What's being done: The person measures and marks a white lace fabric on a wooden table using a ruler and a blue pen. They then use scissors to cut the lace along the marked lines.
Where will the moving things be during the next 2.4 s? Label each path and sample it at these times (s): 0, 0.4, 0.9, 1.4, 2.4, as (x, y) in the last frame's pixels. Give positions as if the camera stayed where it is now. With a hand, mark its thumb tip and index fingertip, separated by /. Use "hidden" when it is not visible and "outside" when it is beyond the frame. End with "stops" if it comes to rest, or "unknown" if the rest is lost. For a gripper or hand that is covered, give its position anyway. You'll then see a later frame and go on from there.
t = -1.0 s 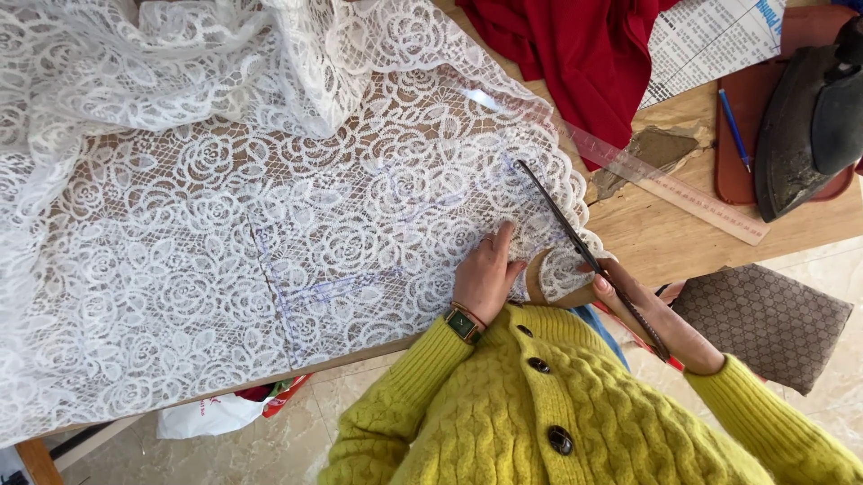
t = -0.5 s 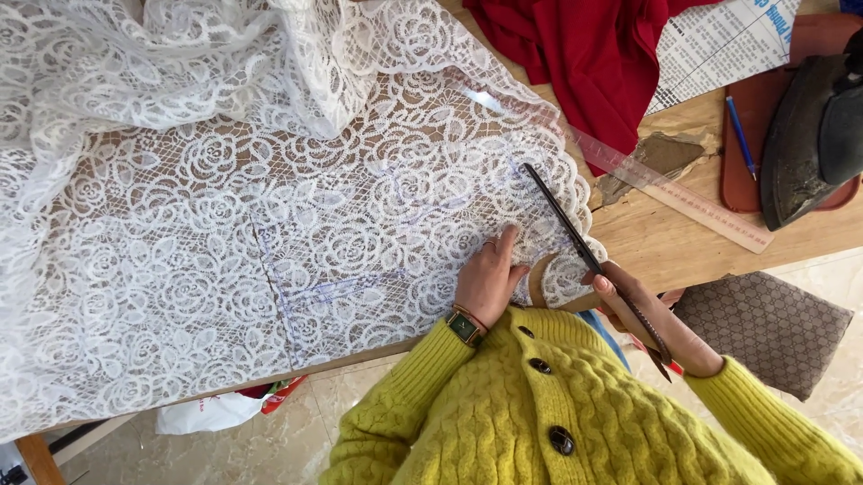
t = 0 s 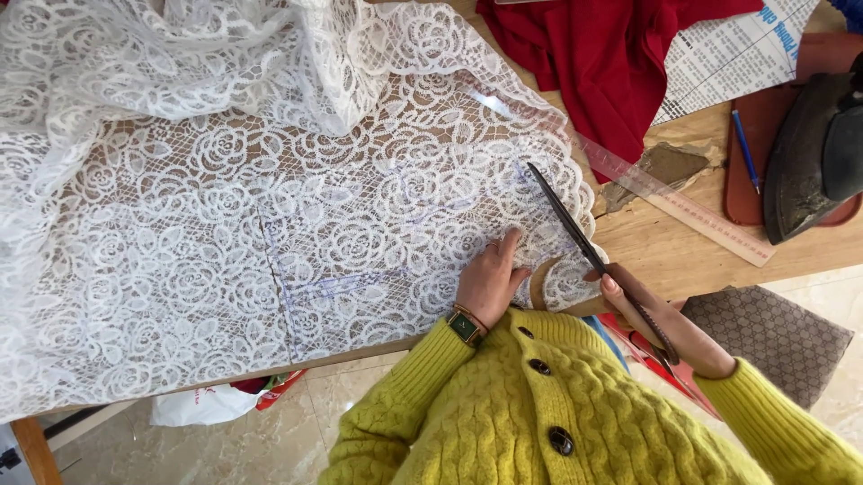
large dark metal tailor's scissors: (599, 265) (595, 265) (591, 281) (656, 217) (644, 106)
left hand: (528, 270)/(518, 233) (529, 270)/(519, 234) (528, 268)/(517, 236) (538, 260)/(519, 237) (557, 220)/(535, 205)
right hand: (604, 283)/(582, 286) (593, 277)/(588, 295) (599, 296)/(607, 334) (664, 226)/(664, 240) (667, 106)/(625, 110)

